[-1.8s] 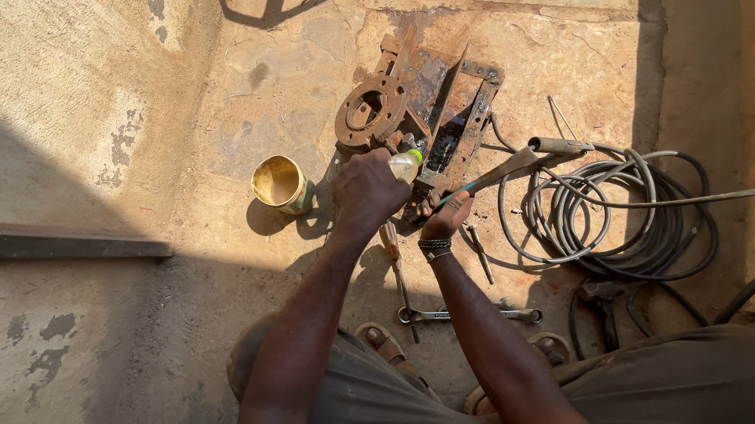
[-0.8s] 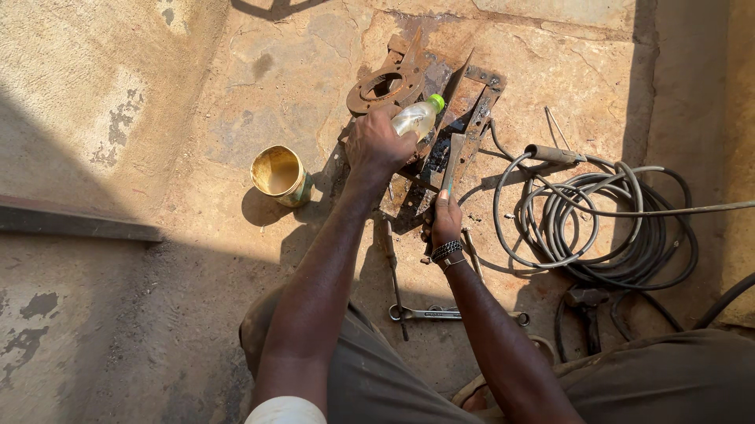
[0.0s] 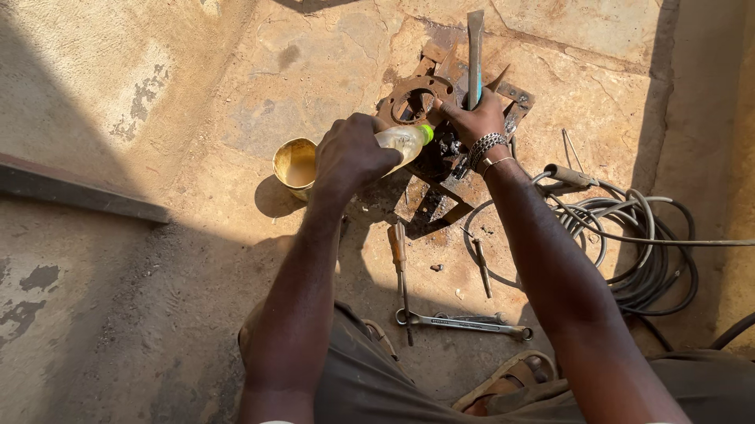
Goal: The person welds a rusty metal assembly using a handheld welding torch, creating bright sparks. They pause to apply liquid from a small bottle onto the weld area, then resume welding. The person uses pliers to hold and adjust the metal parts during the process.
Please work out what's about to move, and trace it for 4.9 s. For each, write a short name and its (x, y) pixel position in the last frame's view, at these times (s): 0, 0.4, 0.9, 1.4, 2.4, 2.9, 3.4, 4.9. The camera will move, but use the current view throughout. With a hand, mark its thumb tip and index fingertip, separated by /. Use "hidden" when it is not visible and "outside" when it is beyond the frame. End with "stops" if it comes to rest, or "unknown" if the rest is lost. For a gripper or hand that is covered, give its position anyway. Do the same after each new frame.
small clear plastic bottle with green cap: (399, 145) (386, 142) (401, 142) (443, 150) (453, 147) (448, 147) (447, 144) (375, 227)
flat steel chisel with teal paint: (475, 73) (433, 52) (488, 47) (502, 139) (553, 144) (496, 157) (477, 225) (458, 298)
rusty metal assembly with round flange: (448, 144) (447, 141) (451, 143) (458, 126) stops
left hand: (396, 161)/(386, 142) (390, 158)/(380, 139) (407, 159)/(391, 135) (432, 165)/(425, 154) (428, 163)/(412, 146) (428, 163)/(413, 152) (431, 158)/(420, 140) (352, 246)/(352, 218)
right hand: (441, 105)/(467, 101) (440, 86)/(450, 71) (468, 62)/(480, 66) (508, 139)/(502, 155) (526, 145)/(504, 155) (494, 156)/(485, 165) (464, 199)/(458, 214) (569, 164)/(550, 175)

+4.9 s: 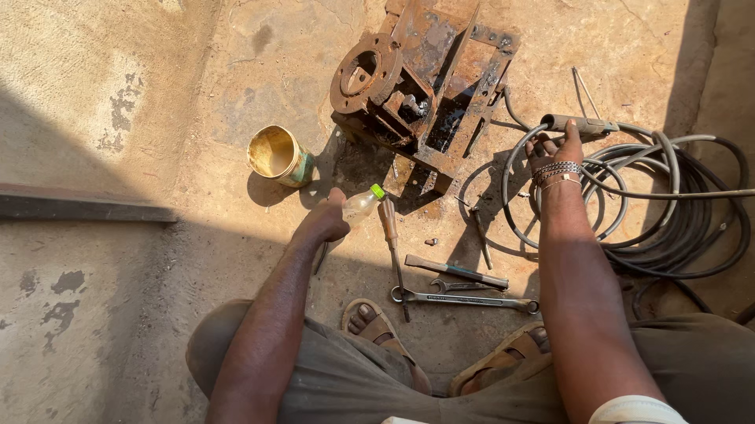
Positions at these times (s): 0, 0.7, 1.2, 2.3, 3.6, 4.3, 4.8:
small clear plastic bottle with green cap: (357, 207) (328, 267) stops
welding electrode holder with rod and cable: (579, 125) (595, 103) outside (557, 81) (550, 84) stops
right hand: (576, 110)/(558, 126) (574, 94)/(596, 87) (716, 89)/(718, 59) (538, 137)/(550, 117) (529, 136)/(545, 112) stops

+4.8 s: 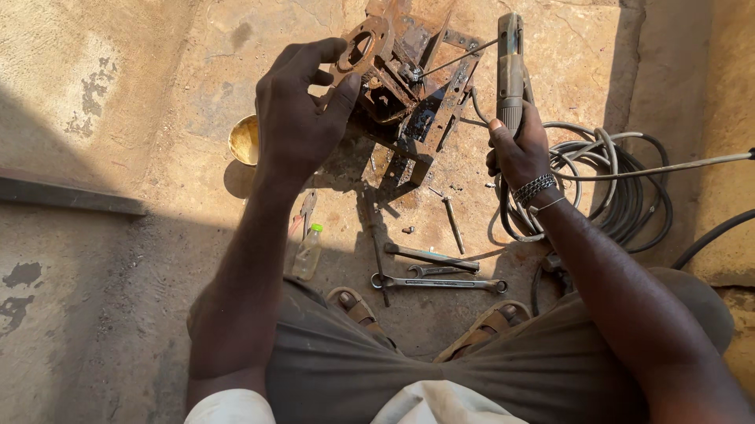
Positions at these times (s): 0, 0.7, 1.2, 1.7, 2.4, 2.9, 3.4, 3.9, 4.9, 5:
welding electrode holder with rod and cable: (510, 77) (504, 84) (506, 85) (488, 85) (509, 88) (504, 91) stops
left hand: (350, 80)/(341, 50) (334, 99)/(317, 66) (337, 102)/(323, 69) (335, 101)/(320, 69) (332, 101)/(317, 68) (337, 104)/(323, 71) (339, 103)/(323, 67) (341, 106)/(328, 70) (348, 112)/(330, 72) (347, 113)/(326, 72)
right hand: (492, 126)/(504, 108) (487, 130)/(500, 109) (489, 131)/(501, 111) (478, 137)/(503, 103) (488, 135)/(500, 114) (488, 137)/(502, 116) (487, 142)/(505, 113) stops

